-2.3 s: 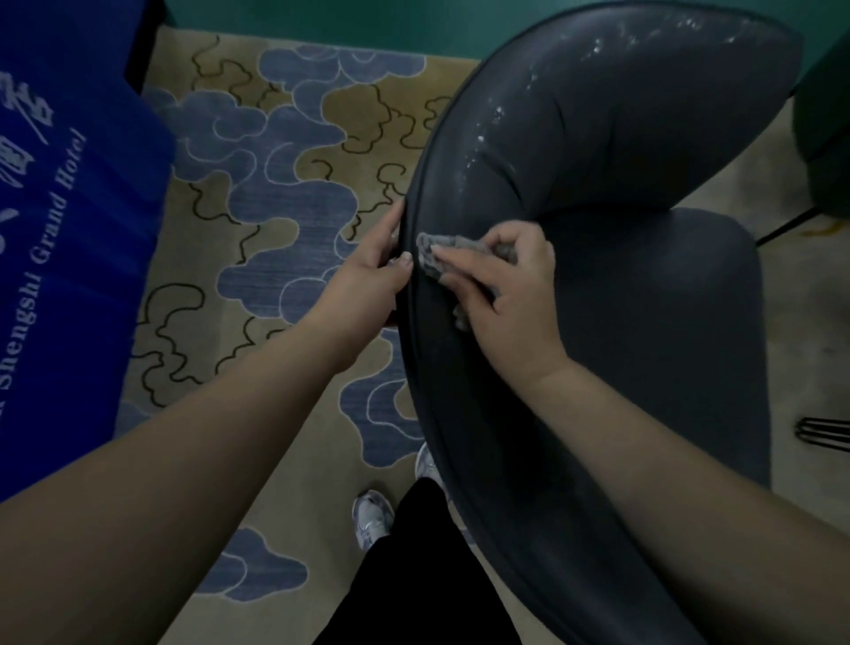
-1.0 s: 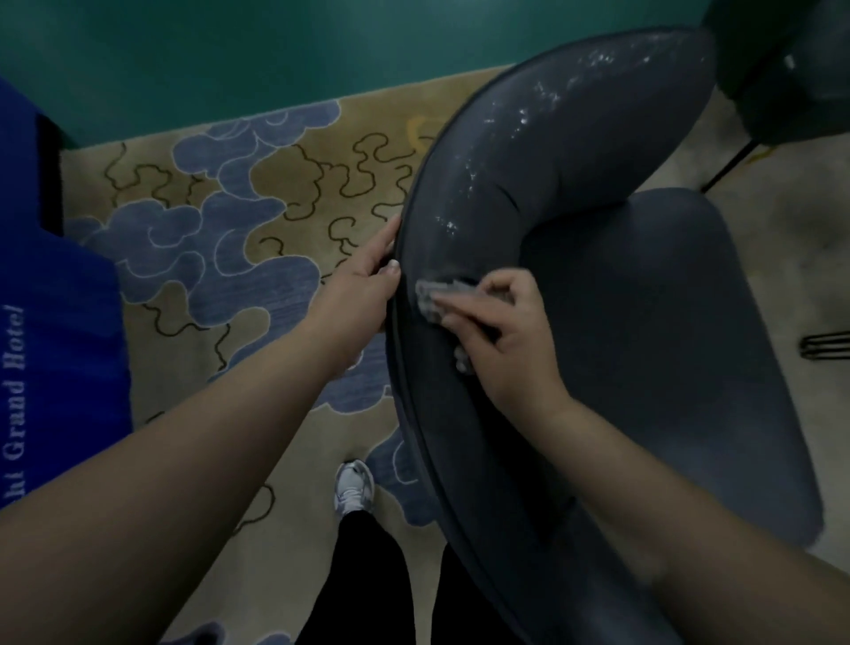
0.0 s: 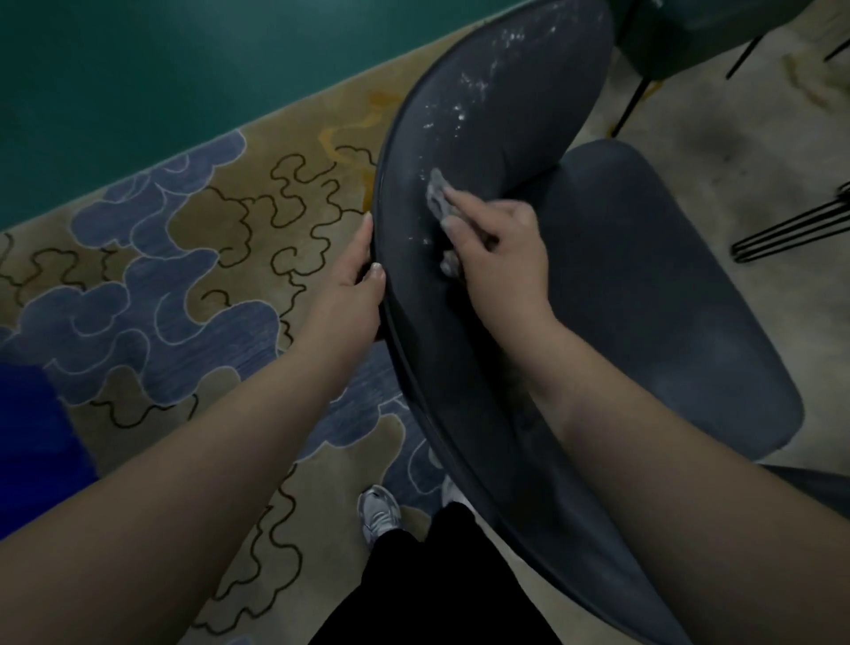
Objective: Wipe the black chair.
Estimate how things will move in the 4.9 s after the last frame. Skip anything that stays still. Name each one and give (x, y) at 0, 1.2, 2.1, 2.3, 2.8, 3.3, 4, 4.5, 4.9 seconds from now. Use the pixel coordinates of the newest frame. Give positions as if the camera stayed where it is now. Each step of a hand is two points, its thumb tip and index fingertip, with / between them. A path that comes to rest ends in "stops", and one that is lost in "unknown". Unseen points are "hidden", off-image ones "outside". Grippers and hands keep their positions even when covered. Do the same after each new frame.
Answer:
small gray cleaning cloth: (444, 210) (409, 178) (451, 73) (442, 106) (466, 77) (525, 55) (509, 94) (505, 68) (510, 54)
left hand: (378, 265)/(372, 209) (379, 189)/(381, 140) (411, 109)/(425, 63) (414, 99)/(432, 59) (437, 61)/(458, 35) (437, 52)/(461, 27) (447, 57)/(467, 29) (468, 39)/(489, 14) (477, 28)/(502, 9)
right hand: (448, 219)/(448, 189) (410, 189)/(400, 169) (452, 79)/(453, 57) (442, 119)/(441, 90) (467, 87)/(467, 58) (508, 71)/outside (485, 94)/(513, 83) (484, 71)/(506, 37) (491, 56)/(515, 28)

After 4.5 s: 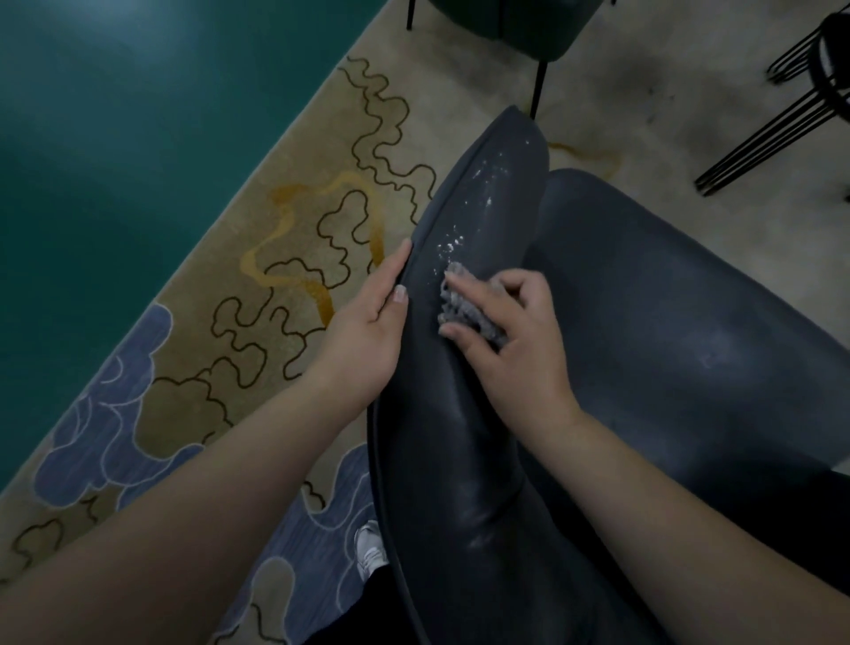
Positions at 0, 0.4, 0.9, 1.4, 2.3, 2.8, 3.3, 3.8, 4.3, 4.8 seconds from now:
small gray cleaning cloth: (466, 309) (460, 280) (464, 216) (456, 221) (508, 126) (538, 118) (542, 126) (510, 183) (520, 230) (501, 89)
left hand: (402, 288)/(410, 237) (404, 260)/(420, 216) (401, 250)/(426, 209) (397, 233)/(428, 195) (436, 192)/(461, 152) (467, 165)/(476, 124) (471, 155)/(482, 118) (466, 158)/(479, 124) (469, 156)/(474, 126) (352, 45)/(379, 17)
right hand: (441, 322)/(448, 269) (439, 293)/(451, 243) (452, 225)/(461, 186) (440, 232)/(447, 192) (498, 119)/(501, 87) (535, 103)/(533, 85) (539, 115)/(535, 96) (503, 190)/(509, 150) (511, 238)/(513, 204) (492, 86)/(510, 60)

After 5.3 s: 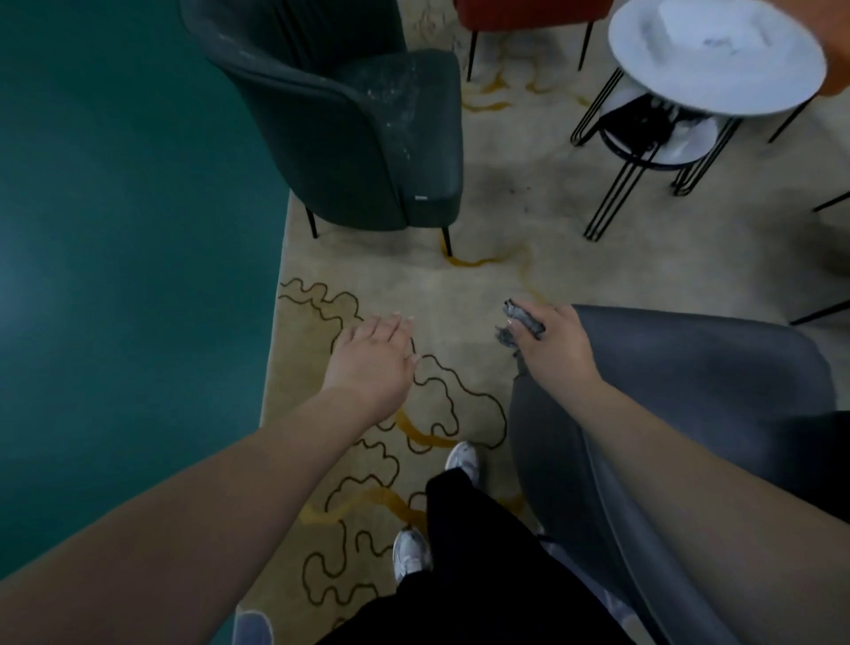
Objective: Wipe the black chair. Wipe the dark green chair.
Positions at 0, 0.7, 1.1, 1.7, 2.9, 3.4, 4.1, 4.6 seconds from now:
small gray cleaning cloth: (519, 322) (509, 163) (515, 97) (540, 8) outside (392, 12) (340, 98) (330, 121)
left hand: (414, 348)/(408, 313) (414, 179)/(409, 155) (426, 115)/(428, 99) (471, 37)/(463, 27) (413, 10)/(391, 15) (401, 66)/(380, 76) (366, 131)/(350, 140) (361, 142)/(346, 154)
right hand: (512, 318)/(515, 296) (503, 161)/(505, 148) (508, 92)/(513, 82) (536, 5)/outside outside (401, 24)/(378, 11) (347, 104)/(329, 94) (335, 122)/(321, 119)

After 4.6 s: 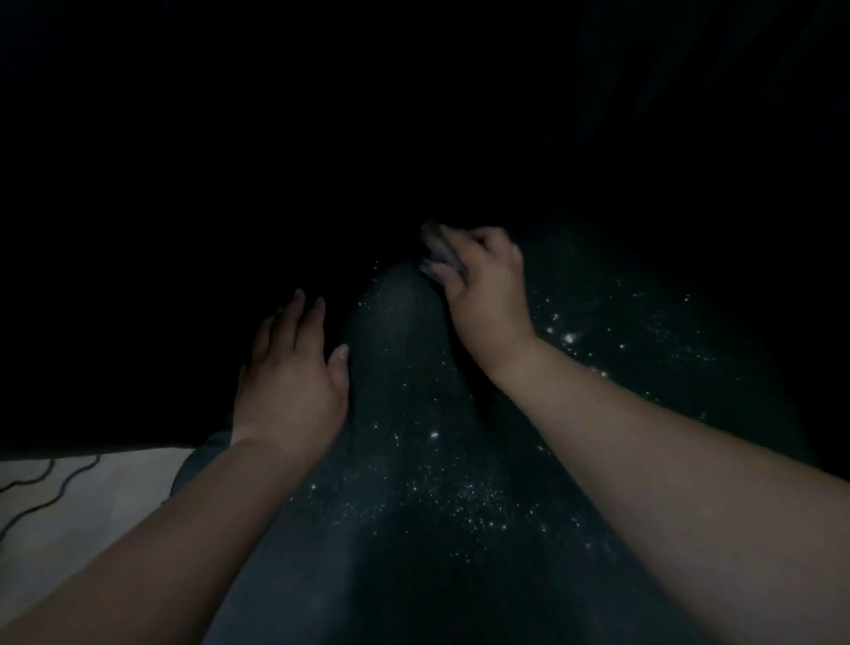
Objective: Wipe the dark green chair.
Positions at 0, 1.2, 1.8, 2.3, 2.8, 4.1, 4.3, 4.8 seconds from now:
small gray cleaning cloth: (444, 251) (400, 263) (383, 354) (327, 473) (269, 472) (382, 481) (497, 478) (503, 506)
left hand: (341, 347)/(314, 300) (318, 387)/(304, 335) (288, 440)/(279, 386) (260, 486)/(253, 428) (224, 505)/(218, 445) (317, 479)/(313, 416) (345, 467)/(346, 406) (415, 445)/(419, 387)
right hand: (440, 267)/(443, 224) (408, 271)/(394, 251) (391, 377)/(379, 350) (338, 490)/(316, 462) (266, 489)/(262, 454) (393, 503)/(371, 464) (496, 511)/(493, 460) (497, 536)/(510, 484)

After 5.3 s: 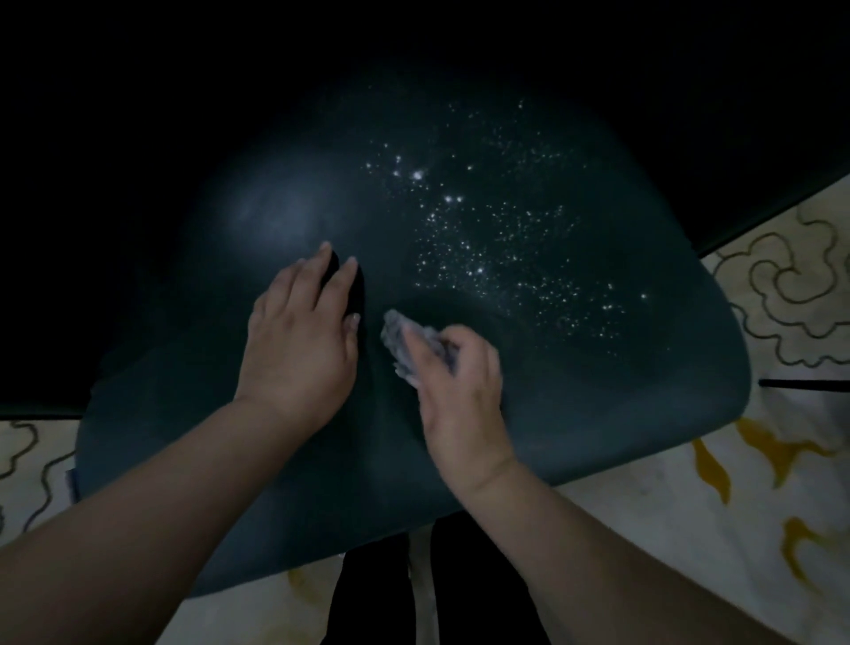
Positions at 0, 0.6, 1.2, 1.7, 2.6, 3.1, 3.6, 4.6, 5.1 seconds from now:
small gray cleaning cloth: (413, 346) (554, 298) (550, 301) (632, 263) (460, 266) (421, 227) (447, 181) (361, 207) (336, 95)
left hand: (350, 314)/(341, 260) (348, 294)/(335, 243) (404, 280)/(368, 225) (391, 284)/(359, 229) (371, 280)/(342, 231) (348, 273)/(323, 227) (328, 254)/(306, 208) (280, 209)/(256, 163) (279, 188)/(258, 146)
right hand: (404, 371)/(405, 332) (539, 317)/(553, 282) (555, 329)/(556, 286) (625, 283)/(646, 242) (459, 293)/(451, 254) (425, 248)/(419, 208) (436, 214)/(444, 203) (361, 239)/(346, 207) (354, 105)/(352, 81)

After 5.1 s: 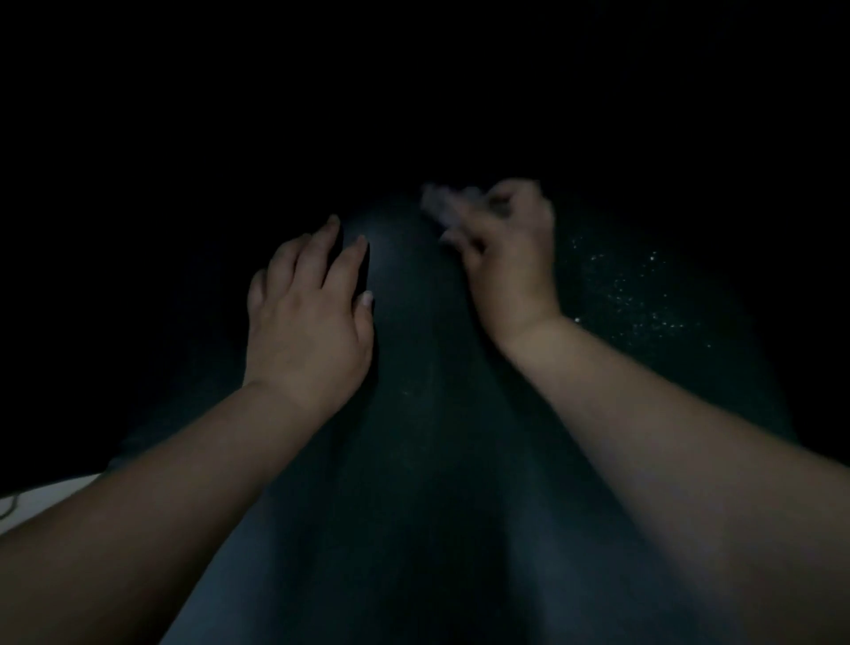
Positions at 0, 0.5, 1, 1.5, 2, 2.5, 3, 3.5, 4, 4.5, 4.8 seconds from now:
small gray cleaning cloth: (452, 207) (495, 165) (591, 248) (556, 323) (613, 274) (692, 317) (704, 414) (605, 416) (461, 291) (528, 372) (427, 499)
left hand: (363, 297)/(351, 242) (400, 299)/(378, 237) (467, 316)/(447, 252) (507, 329)/(492, 264) (543, 364)/(537, 291) (545, 382)/(540, 309) (471, 386)/(463, 318) (352, 404)/(333, 337) (268, 436)/(248, 365) (310, 461)/(306, 388) (336, 454)/(339, 386)
right hand: (468, 221)/(474, 200) (500, 183)/(520, 167) (565, 269)/(569, 265) (541, 347)/(539, 329) (604, 289)/(616, 274) (684, 334)/(700, 321) (663, 419)/(689, 418) (581, 435)/(593, 399) (458, 295)/(481, 297) (525, 390)/(530, 353) (407, 538)/(418, 497)

